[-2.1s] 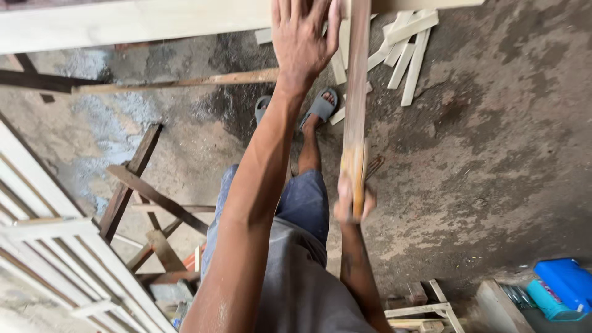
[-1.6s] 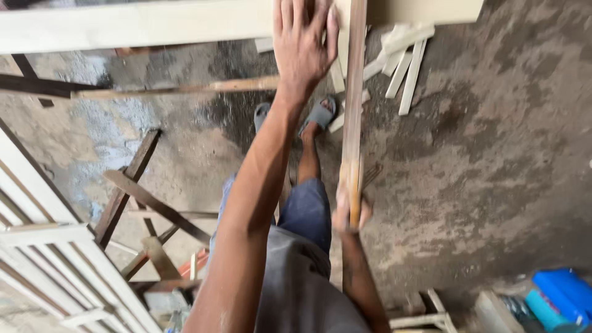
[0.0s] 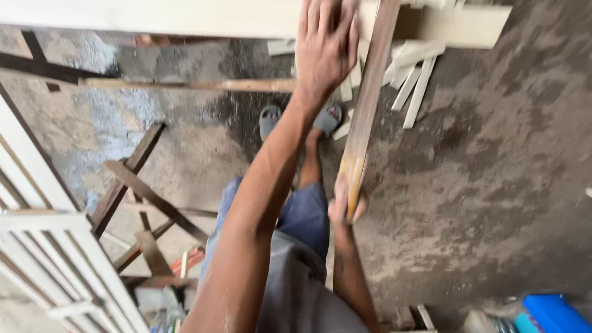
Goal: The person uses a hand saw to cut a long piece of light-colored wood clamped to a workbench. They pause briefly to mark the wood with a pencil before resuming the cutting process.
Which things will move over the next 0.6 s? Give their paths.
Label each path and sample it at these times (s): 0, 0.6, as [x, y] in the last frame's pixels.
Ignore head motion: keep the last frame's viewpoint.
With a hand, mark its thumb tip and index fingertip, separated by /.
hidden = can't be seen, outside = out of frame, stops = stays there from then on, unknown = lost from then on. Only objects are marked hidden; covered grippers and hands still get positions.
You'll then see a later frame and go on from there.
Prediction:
right hand: [344, 185]/[353, 179] [346, 216]/[353, 205]

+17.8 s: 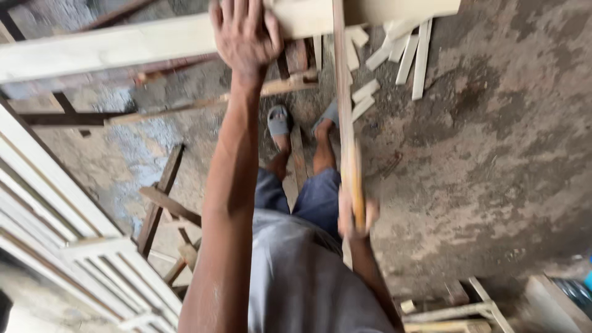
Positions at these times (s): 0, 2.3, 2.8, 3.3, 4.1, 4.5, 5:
hand saw with orange handle: [345, 111] [432, 103] [457, 81] [448, 81] [195, 159] [49, 126] [18, 163]
long pale wooden plank: [194, 37] hidden hidden [265, 15] [169, 29] [122, 10] [235, 49]
right hand: [346, 202]/[346, 198] [431, 174]/[426, 177] [451, 158]/[447, 161] [455, 148]/[451, 151] [248, 203]/[262, 170] [94, 143]/[86, 118] [81, 199]/[82, 191]

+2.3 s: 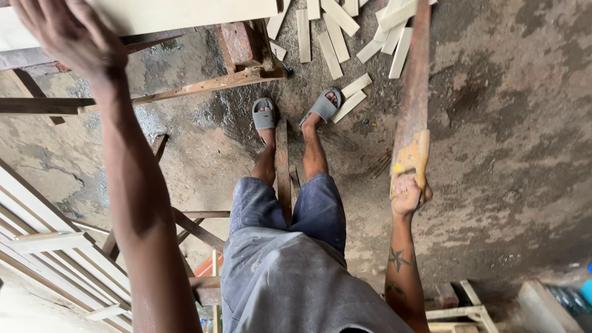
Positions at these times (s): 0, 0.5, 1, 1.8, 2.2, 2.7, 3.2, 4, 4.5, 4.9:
hand saw with orange handle: [414, 102] [443, 78] [432, 78] [87, 165] outside outside stops
long pale wooden plank: hidden hidden outside [107, 8] outside [166, 33] stops
short pale wooden slat: hidden hidden hidden [70, 241] [70, 241] [70, 241] [67, 239] [229, 103] outside outside
brown pencil: hidden hidden hidden [56, 235] [56, 235] [56, 235] [53, 227] [305, 92] [379, 6] [361, 6]
right hand: [413, 180]/[407, 182] [435, 162]/[432, 166] [440, 153]/[435, 155] [164, 216]/[183, 178] [31, 135]/[18, 108] [28, 194]/[30, 185] [74, 216]/[79, 207] [282, 95]/[293, 76] [355, 9]/[348, 10] [331, 10]/[332, 24]

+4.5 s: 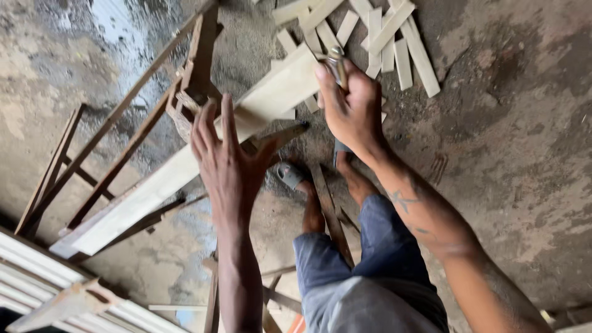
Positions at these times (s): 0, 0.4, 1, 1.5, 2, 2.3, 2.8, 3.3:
long pale wooden plank: [180, 168] [180, 168] [176, 172] [175, 171] [175, 171] [173, 168] [164, 173] [167, 170]
short pale wooden slat: [270, 95] [262, 98] [248, 123] [248, 126] [248, 124] [253, 119] [255, 115] [266, 99]
brown pencil: [339, 68] [327, 71] [299, 130] [297, 131] [291, 133] [302, 125] [315, 114] [339, 86]
left hand: [275, 136]/[227, 98] [267, 126]/[230, 95] [251, 142]/[225, 116] [253, 144]/[225, 117] [252, 140]/[226, 115] [258, 136]/[235, 108] [276, 132]/[243, 97] [285, 90]/[272, 61]
right hand: [324, 74]/[319, 75] [306, 81]/[314, 89] [280, 135]/[288, 109] [279, 141]/[287, 110] [277, 141]/[286, 110] [283, 129]/[293, 102] [302, 112]/[305, 95] [326, 81]/[328, 64]

